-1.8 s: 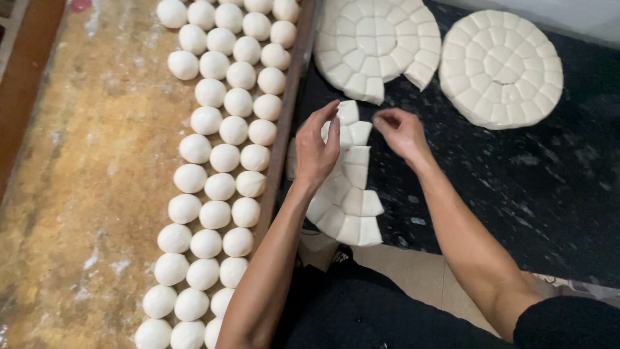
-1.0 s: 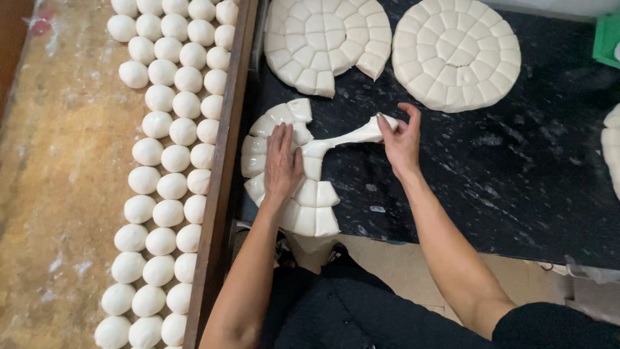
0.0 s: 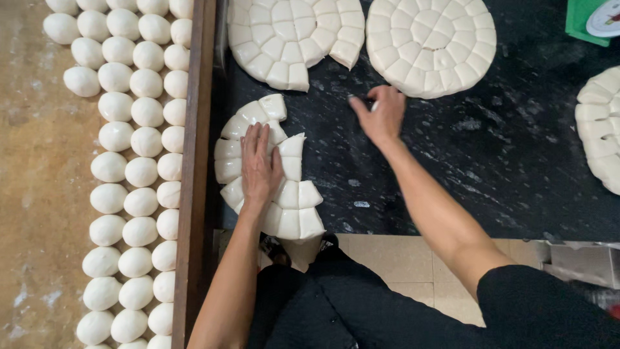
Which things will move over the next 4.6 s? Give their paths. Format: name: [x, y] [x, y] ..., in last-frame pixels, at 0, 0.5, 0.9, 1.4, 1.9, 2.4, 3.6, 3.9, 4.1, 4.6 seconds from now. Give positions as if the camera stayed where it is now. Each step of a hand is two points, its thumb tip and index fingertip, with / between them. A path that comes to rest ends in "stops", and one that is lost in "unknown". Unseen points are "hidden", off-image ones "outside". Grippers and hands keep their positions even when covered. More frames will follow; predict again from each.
white dough piece: [375, 106] [365, 107] [375, 109] [385, 100] [336, 130] [79, 111] [74, 114] stops
white dough piece: [292, 146] [292, 146] [292, 146] [292, 146] [292, 146] hidden [352, 140] [390, 147] [385, 159] [429, 136]
white dough piece: [290, 170] [290, 170] [290, 170] [290, 170] [290, 170] hidden [317, 162] [365, 142] [368, 147] [320, 151]
left hand: [274, 150]/[266, 125] [273, 148]/[264, 124] [273, 144]/[264, 124] [276, 140]/[265, 123] [165, 145]/[138, 125] [86, 175]/[79, 156] [290, 174]/[274, 143] [339, 163]/[334, 141] [371, 158]/[367, 122] [326, 155]/[327, 142]
right hand: [352, 102]/[371, 97] [344, 102]/[359, 100] [360, 101]/[370, 101] [371, 95]/[379, 97] [327, 142]/[328, 117] [91, 122]/[24, 80] [346, 138]/[359, 122] [384, 143]/[390, 135] [375, 153]/[384, 141] [420, 128]/[420, 123]

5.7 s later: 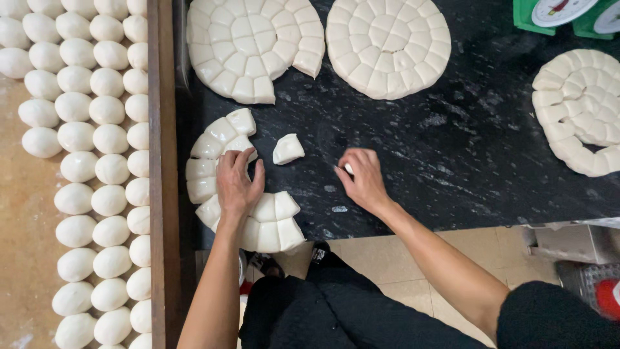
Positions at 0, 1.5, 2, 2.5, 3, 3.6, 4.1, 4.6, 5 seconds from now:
white dough piece: [349, 169] [388, 138] [64, 179] [37, 178] stops
white dough piece: [288, 149] [288, 149] [288, 149] [296, 159] [305, 169] [335, 185] [331, 179] [331, 173] [332, 147]
left hand: [260, 162]/[254, 149] [190, 176]/[175, 161] [47, 239]/[42, 226] [97, 210]/[93, 194] [257, 172]/[255, 161] [268, 181]/[260, 167] stops
right hand: [337, 169]/[344, 164] [381, 150]/[390, 126] [63, 200]/[24, 172] [181, 125]/[173, 103] [306, 176]/[304, 161] [325, 186]/[329, 179] [318, 183]/[325, 176] [319, 175]/[325, 169] [317, 145]/[327, 142]

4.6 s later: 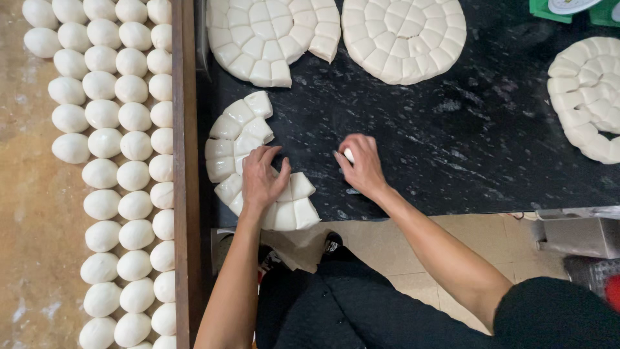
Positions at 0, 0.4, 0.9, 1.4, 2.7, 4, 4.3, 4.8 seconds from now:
white dough piece: [349, 155] [350, 129] [381, 132] [193, 143] [59, 182] stops
white dough piece: [302, 185] [302, 185] [302, 185] [302, 185] [302, 179] [357, 145] [379, 108] [380, 107]
left hand: [286, 161]/[279, 148] [286, 160]/[279, 148] [270, 145]/[265, 130] [87, 204]/[80, 192] [278, 168]/[281, 155] [278, 170]/[280, 160] stops
right hand: [336, 158]/[343, 151] [335, 128]/[345, 124] [366, 132]/[376, 124] [196, 165]/[180, 132] [297, 192]/[303, 180] [340, 150]/[350, 144] [362, 101]/[372, 102] [364, 97]/[374, 101]

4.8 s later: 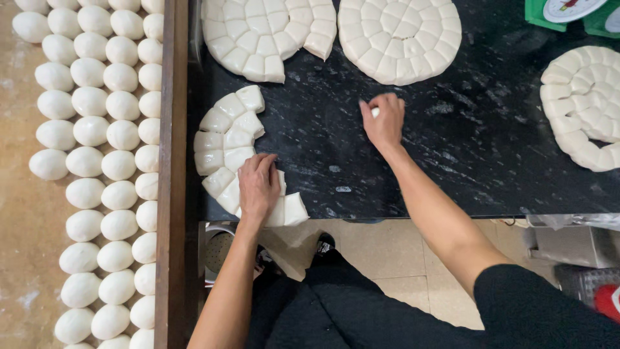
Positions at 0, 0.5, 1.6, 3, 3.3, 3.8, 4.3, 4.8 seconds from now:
white dough piece: [375, 112] [374, 110] [31, 200] [47, 200] stops
white dough piece: [295, 208] [295, 208] hidden [359, 138] [331, 145] [334, 126] [331, 120] [329, 126]
left hand: [272, 167]/[273, 156] [271, 167]/[273, 155] [30, 252]/[18, 241] [264, 168]/[257, 146] [266, 167]/[256, 145] [266, 165]/[257, 145] [265, 165]/[256, 145] [263, 168]/[253, 148]
right hand: [360, 102]/[370, 106] [361, 100]/[369, 102] [50, 210]/outside [347, 142]/[354, 131] [317, 145]/[327, 140] [315, 128]/[330, 121] [315, 124]/[328, 116] [313, 129]/[325, 124]

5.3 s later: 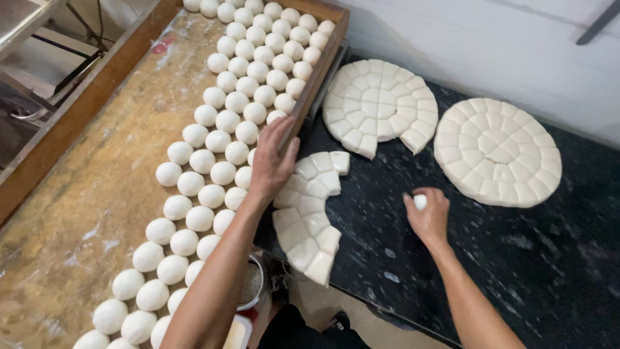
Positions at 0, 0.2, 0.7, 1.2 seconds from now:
white dough piece: [419, 202] [421, 201] [226, 24] [245, 30]
left hand: [297, 141]/[292, 119] [233, 91]/[224, 73] [218, 62]/[205, 49] [209, 54]/[200, 41]
right hand: [406, 197]/[417, 194] [405, 203]/[417, 189] [224, 34]/[220, 4] [248, 24]/outside

